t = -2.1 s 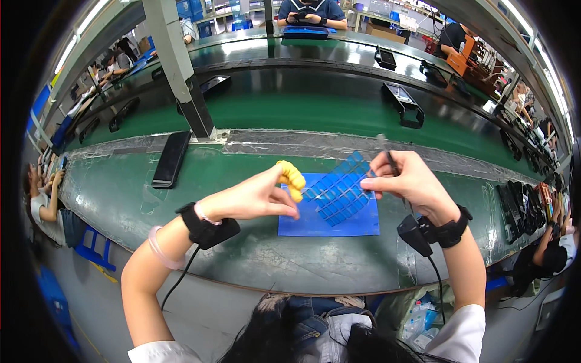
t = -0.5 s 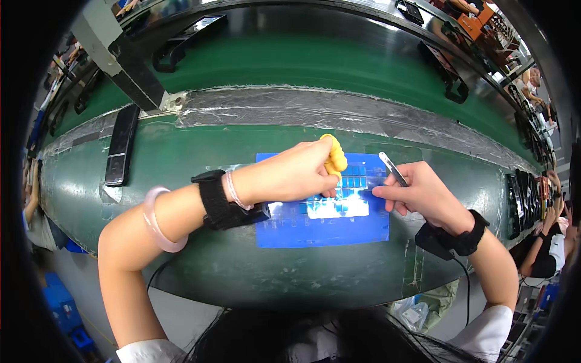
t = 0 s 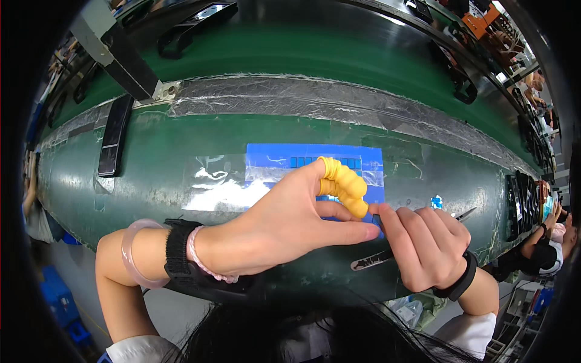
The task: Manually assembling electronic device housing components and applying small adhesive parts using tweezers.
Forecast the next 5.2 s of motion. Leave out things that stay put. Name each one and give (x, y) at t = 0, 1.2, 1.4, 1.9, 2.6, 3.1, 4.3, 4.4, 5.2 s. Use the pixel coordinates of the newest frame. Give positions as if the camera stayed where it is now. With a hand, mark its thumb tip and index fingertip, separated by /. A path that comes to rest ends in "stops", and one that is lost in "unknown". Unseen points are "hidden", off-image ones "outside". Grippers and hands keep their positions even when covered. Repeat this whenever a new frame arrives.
metal tweezers: (399, 250) (419, 215) (416, 220) (429, 205) (473, 89) (468, 114) (435, 158) (433, 158) (433, 162)
black plastic device housing: (194, 27) (194, 27) (194, 27) (194, 27) (272, 2) (353, 21) (353, 70) (349, 69) (357, 74)
small adhesive piece with blue film: (376, 221) (344, 253) (350, 255) (365, 236) (419, 74) (394, 109) (358, 178) (357, 178) (354, 183)
left hand: (363, 234)/(362, 198) (332, 254)/(359, 208) (337, 260)/(365, 213) (336, 167)/(342, 123) (269, 23)/(254, 1) (334, 83)/(337, 42) (352, 207)/(345, 85) (351, 205)/(344, 84) (332, 203)/(344, 109)
right hand: (396, 218)/(397, 206) (428, 212)/(436, 192) (426, 214)/(433, 198) (439, 198)/(445, 187) (492, 93)/(490, 86) (495, 112)/(483, 97) (466, 141)/(480, 128) (464, 142)/(478, 128) (463, 147)/(472, 128)

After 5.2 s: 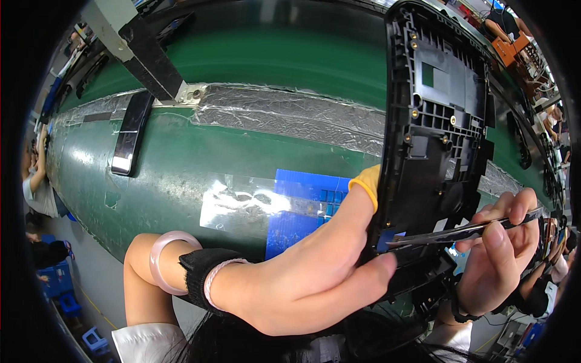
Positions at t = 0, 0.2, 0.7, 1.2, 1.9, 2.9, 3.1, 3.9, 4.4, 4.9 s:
metal tweezers: (463, 232) (467, 234) (479, 206) (475, 200) (474, 203) (478, 295) (473, 309) (482, 298) (476, 300) (498, 284)
black plastic device housing: (434, 171) (436, 167) (453, 177) (448, 183) (438, 186) (313, 109) (329, 114) (305, 123) (316, 110) (303, 136)
small adhesive piece with blue film: (388, 240) (393, 237) (395, 238) (396, 239) (396, 243) (391, 221) (405, 232) (397, 240) (430, 238) (429, 259)
left hand: (368, 267)/(395, 170) (373, 263)/(399, 172) (387, 251)/(420, 174) (360, 240)/(388, 191) (359, 241)/(381, 212) (344, 249)/(357, 197) (365, 247)/(386, 231) (334, 239)/(354, 219) (382, 252)/(399, 209) (326, 231)/(357, 208)
right hand: (494, 227)/(505, 204) (496, 233)/(508, 208) (513, 216)/(520, 178) (508, 212)/(515, 174) (504, 209)/(514, 172) (486, 340)/(514, 333) (471, 345)/(500, 346) (498, 332)/(523, 323) (477, 333)/(507, 333) (523, 296)/(534, 296)

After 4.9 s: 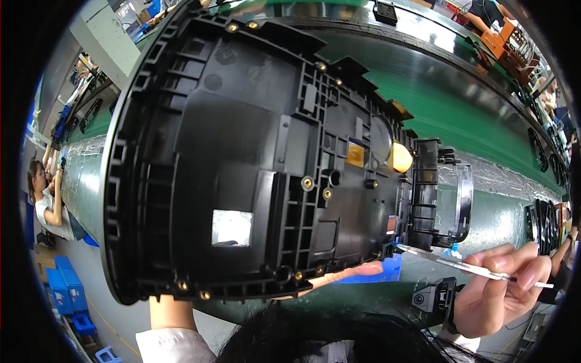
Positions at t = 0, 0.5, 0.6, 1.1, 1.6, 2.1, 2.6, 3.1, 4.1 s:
metal tweezers: (472, 268) (484, 236) (497, 239) (471, 259) (499, 259) (446, 222) (417, 226) (419, 226) (430, 252)
black plastic device housing: (295, 163) (289, 159) (301, 148) (404, 72) (406, 85) stops
black plastic device housing: (205, 87) (205, 87) (205, 87) (205, 87) (334, 68) (281, 35) (293, 168) (325, 209) (416, 207)
small adhesive piece with blue film: (392, 247) (413, 214) (433, 215) (457, 245) (457, 246) hidden hidden hidden hidden
small adhesive piece with blue film: hidden hidden hidden hidden hidden hidden hidden (376, 234) (361, 258)
left hand: (320, 237)/(345, 217) (326, 211)/(334, 158) (333, 201)/(333, 137) (399, 59)/(373, 49) (356, 38)/(328, 29) (268, 20)/(292, 26) (273, 158)/(293, 148) (309, 207)/(323, 183) (348, 283)/(375, 201)
right hand: (499, 276)/(518, 276) (509, 248)/(526, 238) (520, 251)/(536, 239) (479, 268)/(478, 262) (498, 263)/(504, 256) (446, 226)/(448, 215) (417, 228)/(429, 218) (419, 226)/(430, 219) (447, 243)/(468, 220)

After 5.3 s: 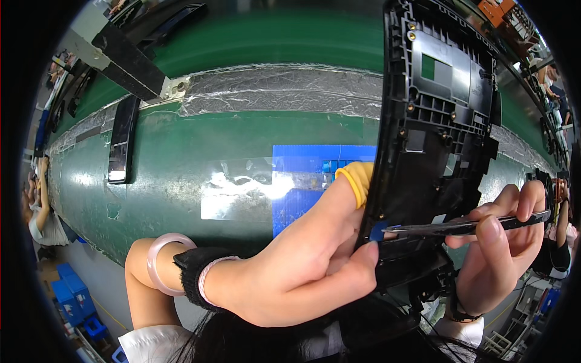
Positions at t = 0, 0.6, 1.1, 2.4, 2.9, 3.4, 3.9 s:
metal tweezers: (465, 228) (465, 233) (479, 204) (525, 268) (467, 296) (495, 222) (489, 220)
black plastic device housing: (434, 159) (436, 161) (442, 165) (361, 104) (302, 114) (290, 117) (410, 19)
small adhesive piece with blue film: (380, 231) (378, 233) hidden (395, 209) (401, 220) (420, 207) (469, 203)
left hand: (373, 267)/(415, 165) (381, 265)/(404, 153) (387, 246)/(407, 153) (371, 234)/(381, 108) (359, 241)/(384, 202) (317, 245)/(324, 223) (397, 2)/outside
right hand: (490, 220)/(513, 193) (489, 225)/(513, 200) (510, 225)/(522, 183) (514, 292)/(545, 263) (450, 316)/(497, 328) (515, 220)/(530, 215) (487, 220)/(492, 221)

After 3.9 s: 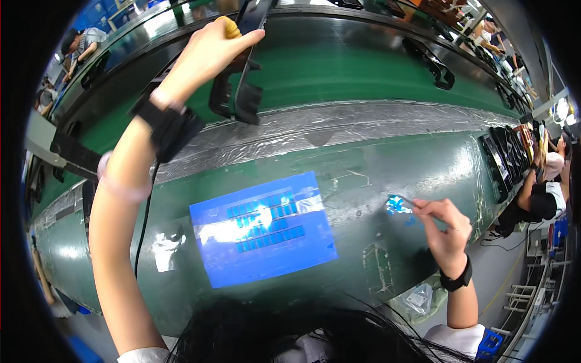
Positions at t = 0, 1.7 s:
metal tweezers: (425, 210) (337, 185)
black plastic device housing: (163, 80) (200, 183)
left hand: (259, 37)/(233, 43) (180, 192)/(197, 159)
right hand: (424, 210)/(428, 210) (336, 184)/(348, 172)

